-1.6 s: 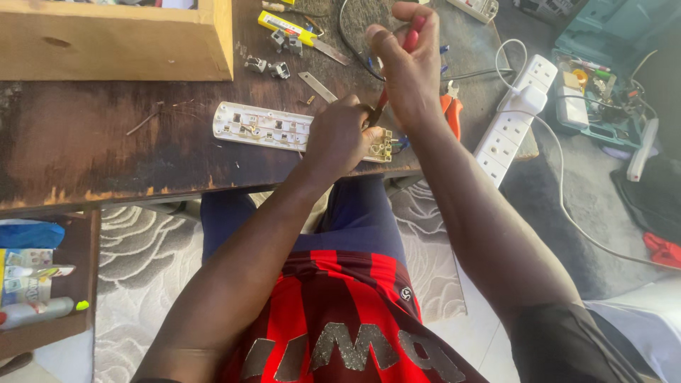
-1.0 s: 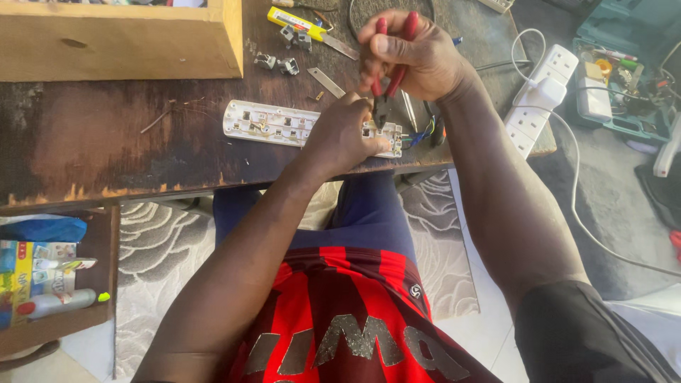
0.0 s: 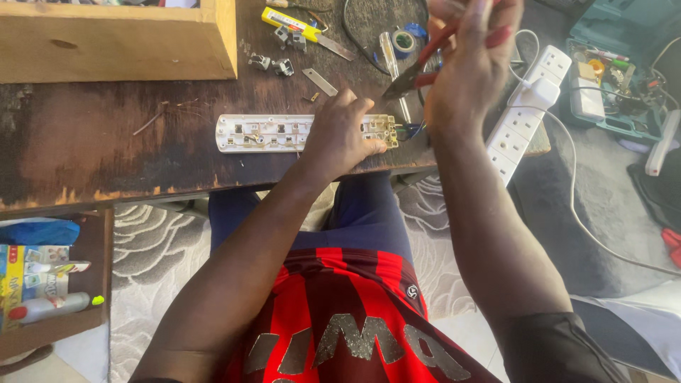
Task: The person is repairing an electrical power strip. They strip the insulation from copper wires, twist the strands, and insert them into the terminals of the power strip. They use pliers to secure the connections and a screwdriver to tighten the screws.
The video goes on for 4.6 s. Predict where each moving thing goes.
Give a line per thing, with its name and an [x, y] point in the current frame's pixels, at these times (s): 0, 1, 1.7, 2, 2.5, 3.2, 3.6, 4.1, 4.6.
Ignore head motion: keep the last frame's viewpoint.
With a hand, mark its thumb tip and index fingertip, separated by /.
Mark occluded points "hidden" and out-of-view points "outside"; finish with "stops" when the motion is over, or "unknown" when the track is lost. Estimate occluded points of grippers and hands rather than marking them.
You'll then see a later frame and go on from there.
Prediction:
red-handled pliers: [431, 60] [455, 40] [448, 73] [445, 70] [450, 63] stops
left hand: [383, 149]/[369, 104] [368, 120]/[365, 122] [362, 133]/[365, 121] [375, 156]/[369, 125] [373, 154]/[363, 125] [373, 157]/[366, 128] [377, 152]/[370, 122] [352, 150]/[335, 96] [136, 106]/[133, 83]
right hand: [479, 6]/outside outside [449, 33]/[465, 20] [440, 28]/[468, 10] [403, 108]/[397, 99] [380, 130]/[380, 124] [381, 139]/[380, 132] [418, 131]/[400, 111] [327, 112]/[323, 104]

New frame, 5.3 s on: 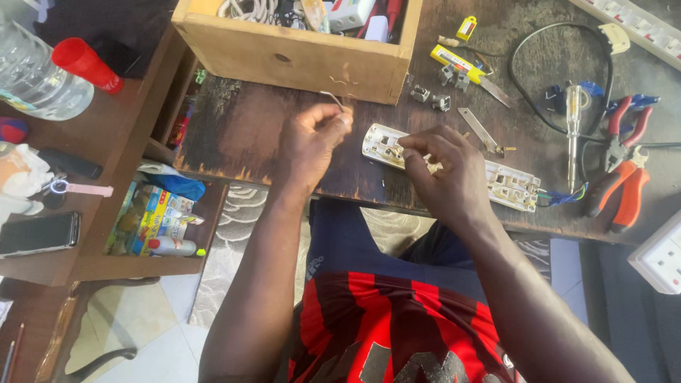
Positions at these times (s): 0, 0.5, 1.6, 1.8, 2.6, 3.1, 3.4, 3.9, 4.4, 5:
short stripped copper wire: [342, 109] [417, 138] [411, 138] [413, 138] [404, 121] [399, 115] [401, 121] [394, 129] [394, 124] [371, 120]
left hand: [349, 120]/[350, 116] [420, 145]/[422, 146] [414, 145]/[412, 142] [414, 144]/[411, 139] [407, 128]/[413, 129] [401, 120]/[401, 121] [402, 125]/[401, 121] [392, 134]/[392, 140] [391, 129]/[393, 130] [370, 125]/[374, 131]
right hand: [411, 151]/[406, 142] [437, 138]/[431, 140] [427, 145]/[423, 145] [424, 140]/[422, 146] [461, 118]/[444, 118] [450, 140]/[437, 116] [409, 136]/[403, 126] [407, 136]/[402, 133] [418, 123]/[412, 127] [407, 157]/[412, 146]

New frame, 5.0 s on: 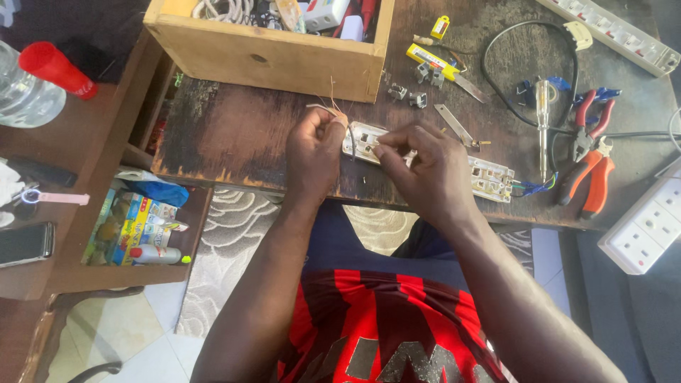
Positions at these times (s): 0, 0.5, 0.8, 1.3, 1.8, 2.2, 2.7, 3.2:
short stripped copper wire: [343, 117] [348, 121] [339, 110] [347, 115] [359, 115] [357, 117] [356, 112] [350, 108]
left hand: [341, 121]/[345, 126] [345, 122]/[346, 128] [338, 107]/[341, 112] [344, 111]/[347, 116] [358, 117]/[361, 116] [356, 113]/[360, 112] [353, 111]/[356, 116] [346, 102]/[351, 106]
right hand: [378, 150]/[382, 139] [361, 142]/[361, 123] [368, 134]/[373, 129] [391, 122]/[397, 117] [392, 110]/[377, 124] [376, 125]/[368, 140] [362, 126]/[369, 126] [427, 100]/[400, 112]

